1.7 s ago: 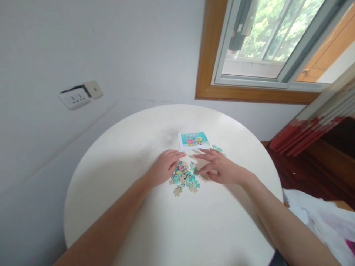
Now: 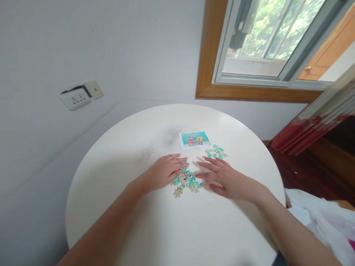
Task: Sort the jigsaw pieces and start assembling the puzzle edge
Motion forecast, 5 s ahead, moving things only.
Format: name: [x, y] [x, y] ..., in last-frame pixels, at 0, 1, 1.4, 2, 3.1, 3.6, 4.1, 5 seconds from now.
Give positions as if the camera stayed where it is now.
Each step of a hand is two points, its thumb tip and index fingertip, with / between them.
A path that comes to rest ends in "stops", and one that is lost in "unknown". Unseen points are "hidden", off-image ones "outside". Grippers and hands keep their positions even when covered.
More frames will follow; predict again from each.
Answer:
yellow-green jigsaw piece: hidden hidden hidden hidden hidden [179, 191] [179, 191] [187, 185]
left hand: [181, 171]/[189, 166] [182, 170]/[190, 164] [181, 167]/[188, 162] [182, 180]/[189, 169] [182, 177]/[189, 165] [182, 176]/[188, 165] [182, 174]/[188, 165] [179, 195]/[184, 162]
right hand: [211, 185]/[196, 177] [213, 164]/[209, 158] [213, 162]/[209, 154] [207, 201]/[197, 183] [197, 197]/[189, 179] [205, 175]/[204, 162] [210, 165]/[211, 156] [198, 193]/[189, 183]

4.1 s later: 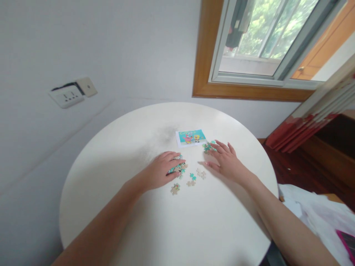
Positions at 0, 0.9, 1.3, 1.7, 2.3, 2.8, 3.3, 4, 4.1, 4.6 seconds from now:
yellow-green jigsaw piece: [176, 188] [184, 182] [185, 182] [187, 180] [191, 176] [192, 174] [192, 172] hidden hidden hidden
left hand: [179, 172]/[185, 163] [176, 193]/[180, 160] [177, 189]/[185, 165] [176, 187]/[183, 164] [176, 188]/[183, 166] [175, 187]/[183, 166] [174, 181]/[182, 167] [175, 179]/[182, 163] [174, 177]/[182, 163] [173, 176]/[181, 164]
right hand: [207, 163]/[207, 153] [195, 190]/[186, 180] [193, 189]/[185, 183] [198, 181]/[188, 174] [196, 180]/[189, 175] [198, 181]/[195, 182] [204, 176]/[193, 173] [211, 160]/[205, 154] [207, 163]/[201, 157] [203, 166]/[196, 161]

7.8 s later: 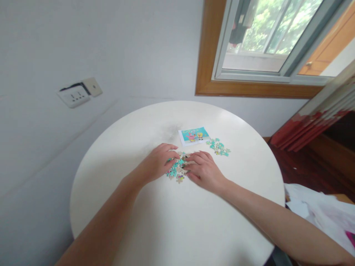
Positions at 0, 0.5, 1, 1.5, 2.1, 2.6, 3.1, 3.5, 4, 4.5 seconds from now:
pale green jigsaw piece: hidden [195, 160] [201, 160] [208, 154] hidden hidden hidden hidden hidden hidden
right hand: [187, 174]/[183, 171] [199, 158]/[196, 161] [210, 154]/[204, 153] [210, 165]/[207, 158] [213, 156]/[208, 153] [196, 168]/[188, 165] [199, 170]/[190, 166] [197, 172]/[191, 169] [195, 170]/[190, 162] [195, 168]/[188, 160]

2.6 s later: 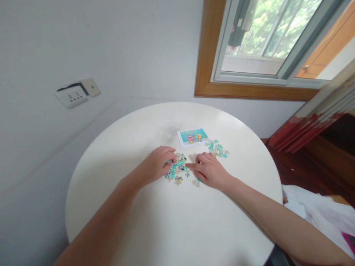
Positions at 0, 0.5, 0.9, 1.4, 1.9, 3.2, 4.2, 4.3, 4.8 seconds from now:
black and green jigsaw piece: hidden [184, 159] [184, 159] [184, 159] [184, 159] [188, 166] stops
left hand: [169, 162]/[175, 163] [168, 162]/[175, 159] [173, 164]/[178, 161] [174, 166]/[181, 166] [170, 161]/[180, 157] [167, 158]/[175, 152] [168, 166]/[170, 165] [168, 167]/[171, 165] [164, 165]/[166, 165]
right hand: [195, 169]/[187, 167] [197, 172]/[188, 168] [196, 173]/[190, 170] [194, 172]/[189, 164] [193, 170]/[187, 161] [196, 166]/[188, 159] [195, 169]/[186, 164] [195, 169]/[186, 164] [194, 172]/[184, 167]

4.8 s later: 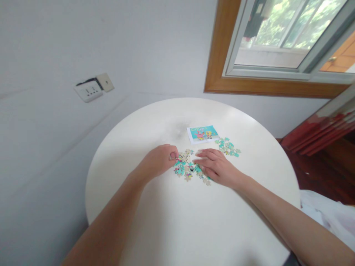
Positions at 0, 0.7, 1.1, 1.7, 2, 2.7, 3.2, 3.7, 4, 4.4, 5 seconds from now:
teal jigsaw piece: hidden hidden [178, 162] [198, 159] [201, 161] [230, 145] hidden hidden hidden hidden hidden
left hand: [174, 160]/[176, 160] [170, 160]/[174, 160] [175, 164]/[177, 162] [196, 162]/[194, 165] [198, 163]/[197, 167] [186, 149]/[185, 151] [179, 157]/[179, 157] [172, 170]/[177, 168] [173, 168]/[176, 170] [172, 163]/[176, 164] [178, 175]/[179, 175]
right hand: [204, 169]/[194, 163] [203, 169]/[193, 163] [203, 168]/[193, 163] [203, 161]/[199, 165] [204, 159]/[204, 166] [230, 142]/[230, 145] [230, 140]/[230, 144] [206, 167]/[197, 166] [205, 167]/[197, 166] [201, 172]/[192, 169] [197, 177]/[189, 174]

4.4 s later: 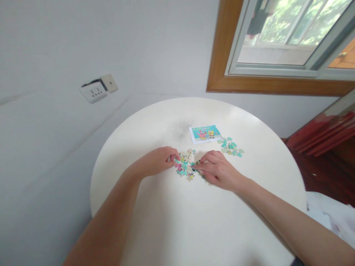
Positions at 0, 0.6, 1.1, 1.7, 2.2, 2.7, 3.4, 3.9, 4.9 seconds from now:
pale patterned jigsaw piece: hidden [182, 174] [198, 168] [230, 145] hidden hidden hidden hidden hidden
left hand: [174, 162]/[178, 163] [180, 174]/[181, 174] [195, 170]/[190, 173] [181, 154]/[177, 157] [175, 162]/[175, 164] [168, 166]/[176, 162] [172, 168]/[176, 168] [168, 162]/[174, 161] [172, 165]/[175, 162]
right hand: [203, 171]/[194, 168] [199, 176]/[191, 173] [199, 166]/[201, 171] [229, 143]/[231, 146] [225, 143]/[226, 145] [203, 169]/[196, 167] stops

